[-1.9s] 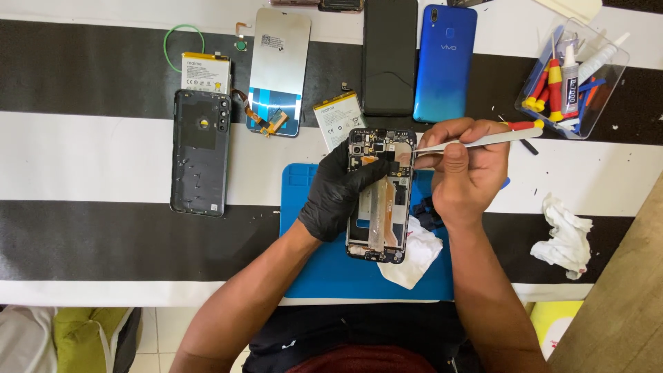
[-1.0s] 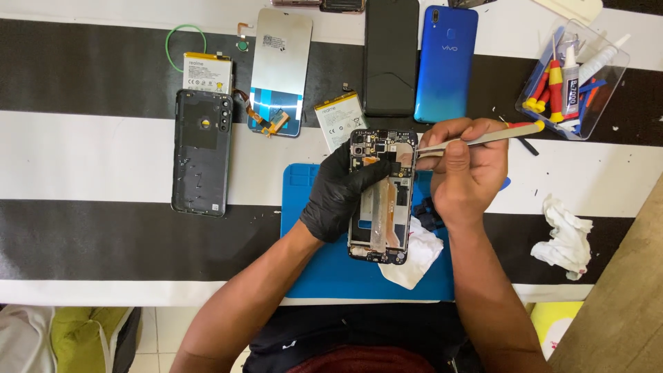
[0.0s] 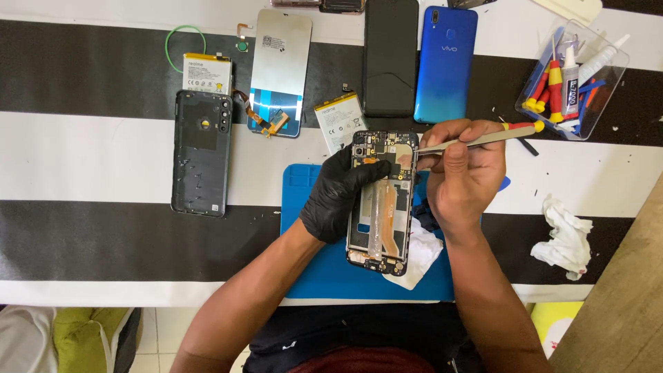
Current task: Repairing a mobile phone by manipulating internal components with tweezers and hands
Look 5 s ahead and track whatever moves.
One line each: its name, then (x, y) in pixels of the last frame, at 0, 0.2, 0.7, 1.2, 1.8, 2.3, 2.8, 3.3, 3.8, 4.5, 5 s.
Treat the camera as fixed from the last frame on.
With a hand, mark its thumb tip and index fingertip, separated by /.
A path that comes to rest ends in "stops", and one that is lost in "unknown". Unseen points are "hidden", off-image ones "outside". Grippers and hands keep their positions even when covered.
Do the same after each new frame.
opened phone chassis with exposed circuit board: (382, 201) (381, 201) (381, 202) (374, 185) (364, 175) (366, 177) (370, 179) (380, 179) (380, 183) (389, 200) (388, 209)
metal tweezers: (478, 140) (477, 140) (476, 141) (478, 150) (426, 164) (418, 162) (432, 157) (426, 152) (432, 149) (463, 142) (459, 146)
left hand: (391, 158)/(395, 147) (390, 158)/(398, 149) (399, 170)/(400, 149) (370, 147)/(372, 129) (361, 149)/(364, 124) (367, 165)/(364, 128) (369, 164)/(372, 133) (386, 164)/(364, 120) (386, 163)/(381, 133) (389, 170)/(387, 141) (384, 169)/(381, 143)
right hand: (462, 139)/(466, 136) (460, 138)/(464, 137) (461, 140)/(464, 138) (459, 153)/(456, 153) (392, 158)/(401, 154) (392, 154)/(394, 156) (399, 151)/(406, 148) (396, 149)/(400, 146) (402, 151)/(405, 152) (449, 154)/(438, 144) (441, 146)/(441, 144)

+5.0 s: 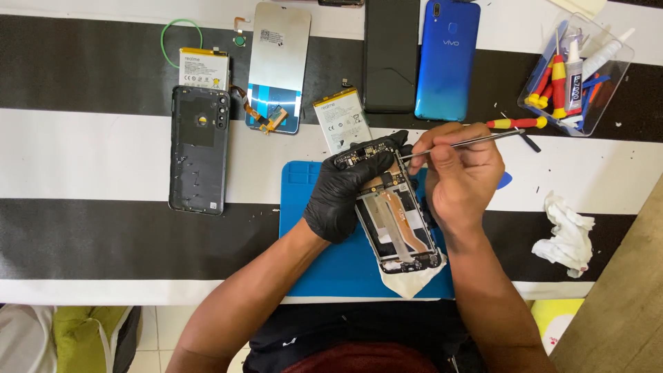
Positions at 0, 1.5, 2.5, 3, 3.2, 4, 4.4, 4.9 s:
left hand: (385, 167)/(382, 140) (397, 170)/(391, 144) (406, 170)/(397, 145) (412, 170)/(399, 145) (396, 162)/(398, 150) (411, 166)/(400, 148) (406, 161)/(396, 144) (400, 161)/(392, 150)

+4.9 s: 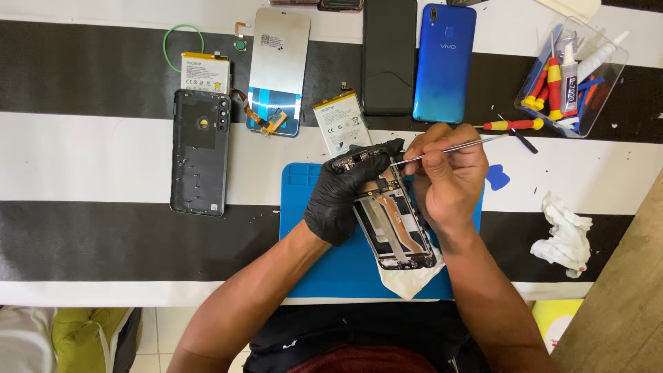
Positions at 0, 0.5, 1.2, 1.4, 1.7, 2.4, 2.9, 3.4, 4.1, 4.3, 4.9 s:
opened phone chassis with exposed circuit board: (385, 208) (383, 209) (383, 210) (384, 211) (384, 212) (383, 209) (382, 203) (379, 198) stops
metal tweezers: (451, 149) (448, 151) (448, 153) (450, 155) (454, 156) (458, 168) (450, 173) (448, 172) (450, 168) (449, 173) (431, 195)
left hand: (398, 162)/(389, 151) (396, 165)/(387, 154) (402, 164)/(390, 149) (402, 163)/(389, 148) (398, 164)/(386, 147) (393, 163)/(383, 146) (392, 165)/(382, 145) (391, 166)/(382, 145) (385, 163)/(377, 141) stops
right hand: (435, 150)/(437, 153) (430, 153)/(433, 153) (426, 155)/(432, 156) (431, 156)/(434, 157) (430, 158)/(436, 159) (428, 164)/(436, 166) (417, 162)/(425, 170) (416, 158)/(417, 166) (419, 157)/(429, 163) (416, 159)/(421, 165) (402, 169)/(398, 183)

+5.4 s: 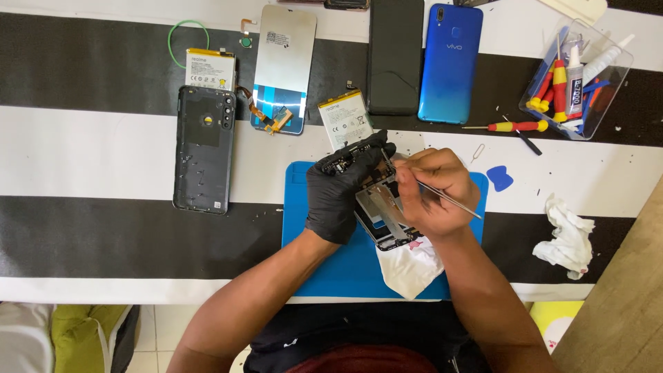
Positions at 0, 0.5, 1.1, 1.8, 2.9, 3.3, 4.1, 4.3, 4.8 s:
opened phone chassis with exposed circuit board: (378, 195) (378, 197) (381, 200) (382, 201) (384, 203) stops
metal tweezers: (437, 192) (452, 177) (452, 163) (451, 169) (451, 158) stops
left hand: (381, 160)/(374, 135) (369, 156)/(370, 125) (372, 156)/(373, 132) (376, 154)/(378, 137) (383, 148)/(386, 142) (397, 154)/(383, 136) (404, 147)/(391, 144) (403, 149)/(389, 143) (402, 153)/(388, 140)
right hand: (400, 166)/(403, 175) (414, 158)/(421, 168) (422, 152)/(434, 161) (416, 157)/(430, 166) (423, 150)/(437, 160) stops

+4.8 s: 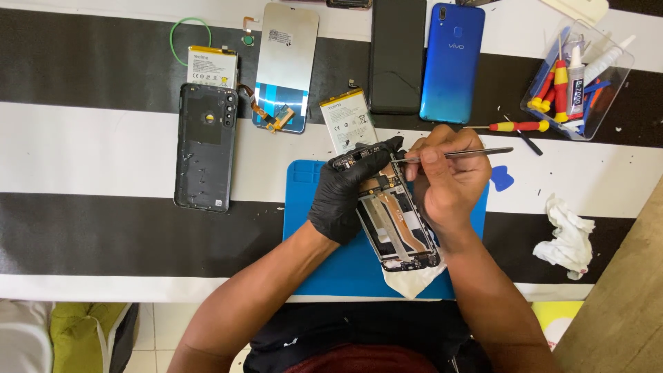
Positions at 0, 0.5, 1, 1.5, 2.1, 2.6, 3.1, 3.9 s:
left hand: (405, 152)/(391, 139) (400, 155)/(390, 140) (403, 152)/(392, 144) (387, 145)/(395, 146) (393, 151)/(388, 143) (399, 156)/(385, 140) (394, 156)/(387, 138) (400, 163)/(388, 140)

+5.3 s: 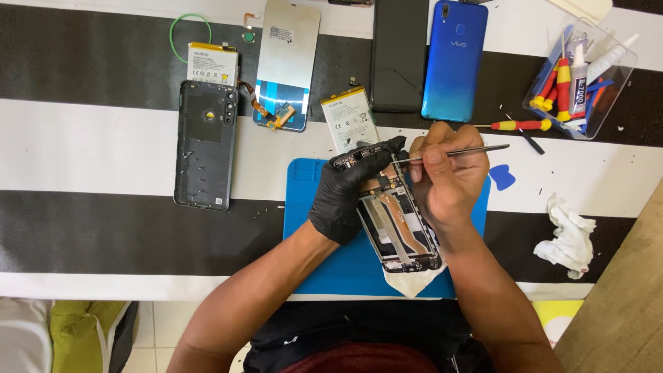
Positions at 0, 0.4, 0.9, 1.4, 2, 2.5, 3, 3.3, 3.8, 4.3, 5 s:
opened phone chassis with exposed circuit board: (388, 208) (388, 207) (386, 204) (386, 203) (385, 201) (382, 199) (382, 199) (382, 199) (376, 192) stops
metal tweezers: (452, 154) (450, 153) (449, 150) (454, 160) (449, 157) (451, 159) (451, 157) (450, 155) (453, 169) (454, 174) (451, 185)
left hand: (406, 151)/(392, 137) (394, 144)/(398, 144) (382, 154)/(389, 132) (390, 155)/(392, 131) (381, 150)/(385, 125) (373, 146)/(377, 121) (368, 146)/(374, 121) (365, 143)/(372, 120) (359, 141)/(359, 122) (343, 139)/(359, 118) (352, 129)/(357, 122)
right hand: (431, 147)/(445, 156) (427, 149)/(440, 156) (423, 145)/(434, 153) (425, 148)/(435, 158) (422, 149)/(432, 159) (425, 149)/(436, 160) (422, 149)/(433, 158) (424, 148)/(436, 158) (424, 156)/(434, 166) (425, 156)/(435, 168) (411, 165)/(425, 176)

